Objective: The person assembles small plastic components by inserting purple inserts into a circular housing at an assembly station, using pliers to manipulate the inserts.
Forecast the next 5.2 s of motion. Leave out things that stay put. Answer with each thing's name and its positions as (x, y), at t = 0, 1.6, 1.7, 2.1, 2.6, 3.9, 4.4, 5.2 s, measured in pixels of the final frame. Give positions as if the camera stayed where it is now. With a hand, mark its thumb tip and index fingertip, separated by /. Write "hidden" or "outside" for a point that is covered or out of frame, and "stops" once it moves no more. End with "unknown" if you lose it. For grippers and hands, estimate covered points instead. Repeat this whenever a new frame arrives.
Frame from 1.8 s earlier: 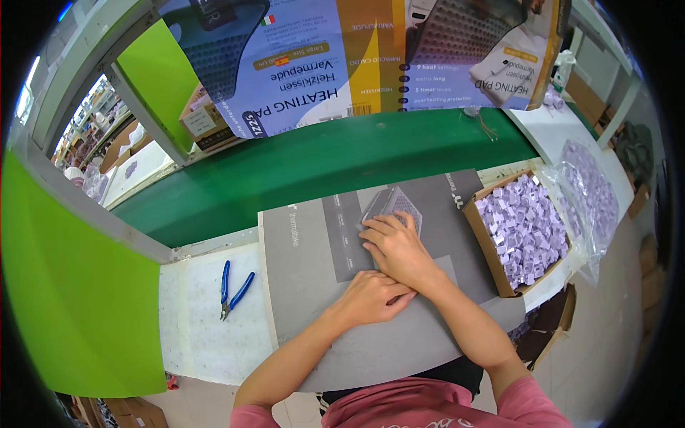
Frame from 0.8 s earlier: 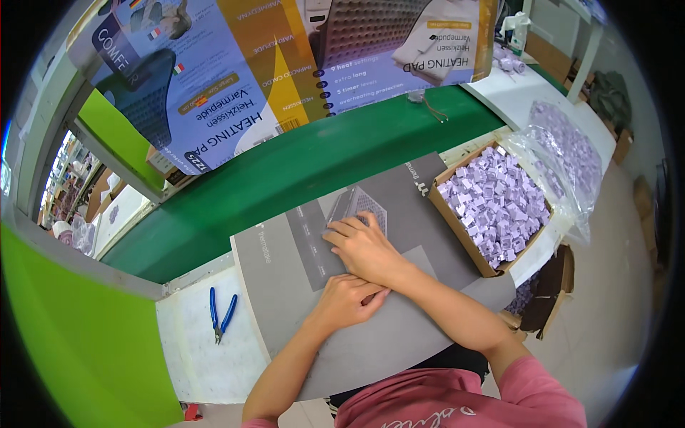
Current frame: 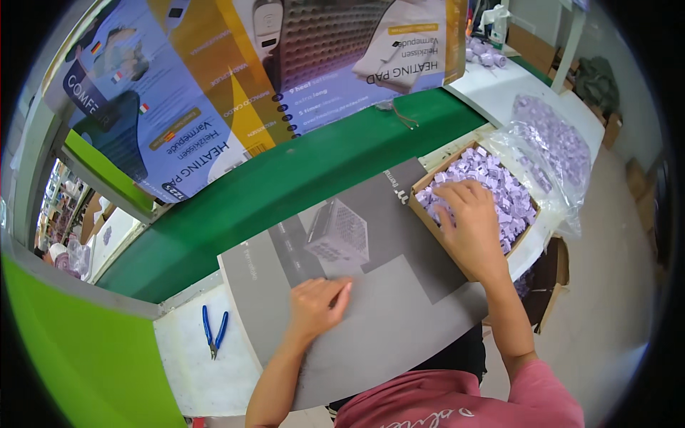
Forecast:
round purple housing with wires: (385, 105) (385, 105) (385, 105) (385, 105) (385, 105) (283, 246) (280, 297) (285, 308)
small square purple insert: hidden (331, 229) (329, 230) (327, 236) (335, 219) (337, 207) (322, 230) (327, 223)
left hand: (347, 286)/(349, 283) (323, 264)/(322, 260) (323, 264)/(322, 260) (326, 267)/(325, 261) (312, 253)/(310, 245) (273, 253)/(253, 243) (298, 301)/(279, 289) (315, 245)/(329, 249)
right hand: (442, 206)/(440, 192) (330, 233)/(325, 224) (329, 235)/(325, 226) (326, 242)/(323, 228) (336, 224)/(330, 211) (338, 211)/(333, 196) (325, 238)/(316, 223) (329, 229)/(322, 212)

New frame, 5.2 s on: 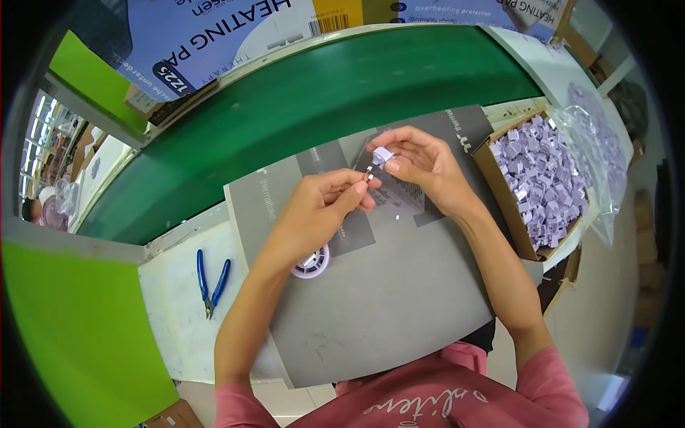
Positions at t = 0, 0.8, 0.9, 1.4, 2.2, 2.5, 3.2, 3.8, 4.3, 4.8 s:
round purple housing with wires: (309, 259) (309, 259) (309, 259) (309, 259) (309, 259) hidden hidden (338, 211) (339, 206) (350, 196)
small square purple insert: (382, 156) (375, 177) (376, 177) (373, 184) (366, 199) (366, 209) (354, 234) (365, 196) (374, 192) (372, 182)
left hand: (363, 182)/(375, 189) (368, 183)/(370, 194) (367, 182)/(369, 193) (368, 185)/(363, 189) (365, 211)/(346, 179) (354, 246)/(331, 233) (321, 272)/(322, 239) (355, 237)/(339, 191) (362, 232)/(348, 179) (368, 223)/(357, 171)
right hand: (387, 165)/(376, 141) (382, 186)/(366, 164) (382, 186)/(367, 164) (380, 193)/(365, 174) (374, 211)/(361, 190) (376, 221)/(363, 201) (365, 241)/(337, 214) (370, 210)/(359, 174) (379, 197)/(369, 183) (381, 189)/(374, 174)

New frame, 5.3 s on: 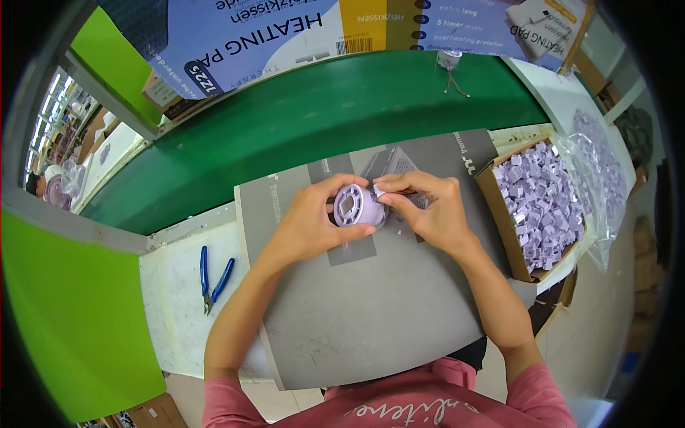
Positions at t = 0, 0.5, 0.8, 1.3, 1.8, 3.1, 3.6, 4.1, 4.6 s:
round purple housing with wires: (359, 208) (357, 211) (357, 211) (365, 210) (367, 209) (367, 155) (393, 169) (293, 116) (225, 148)
small square purple insert: (380, 190) (376, 200) (376, 202) (382, 202) (382, 201) (350, 155) (372, 173) hidden hidden
left hand: (374, 229)/(364, 185) (368, 239)/(368, 191) (368, 241)/(369, 192) (381, 237)/(371, 190) (381, 238)/(370, 190) (350, 183)/(347, 136) (370, 202)/(369, 157) (288, 137)/(285, 104) (299, 97)/(300, 71)
right hand: (385, 197)/(384, 185) (384, 208)/(376, 196) (384, 213)/(378, 204) (387, 209)/(384, 190) (389, 211)/(380, 189) (505, 180)/(506, 168) (517, 186)/(507, 167) (406, 208)/(391, 187) (403, 210)/(383, 181)

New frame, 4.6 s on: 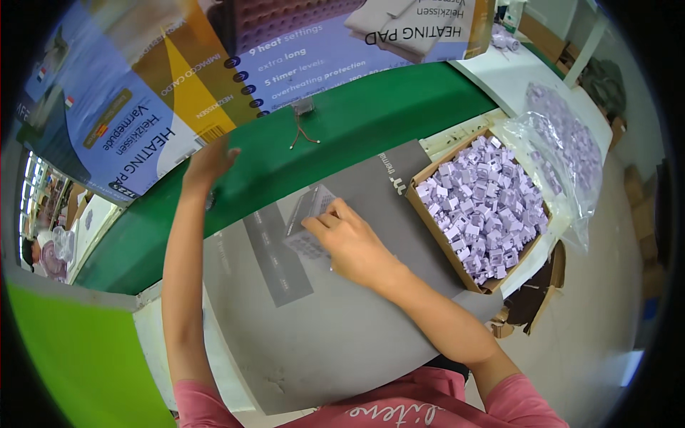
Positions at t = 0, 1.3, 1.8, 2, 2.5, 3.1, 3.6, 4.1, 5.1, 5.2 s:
round purple housing with wires: (303, 106) (208, 298) (214, 309) (217, 313) (225, 304) stops
small square purple insert: hidden (310, 214) (313, 212) (316, 215) (316, 220) (306, 227) (309, 225) (296, 251) stops
left hand: (231, 151)/(227, 126) (264, 266)/(262, 258) (284, 273)/(285, 281) (282, 273)/(292, 273) (285, 259)/(296, 252) (278, 244)/(280, 247) (281, 247)/(281, 248) (292, 256)/(295, 231) (301, 264)/(293, 239) (302, 263)/(294, 239)
right hand: (336, 245)/(307, 224) (318, 206)/(299, 205) (318, 218)/(301, 206) (319, 213)/(300, 207) (321, 229)/(307, 207) (309, 241)/(302, 214) (312, 238)/(302, 213) (311, 255)/(290, 235) (317, 245)/(315, 242) (316, 245)/(316, 241)

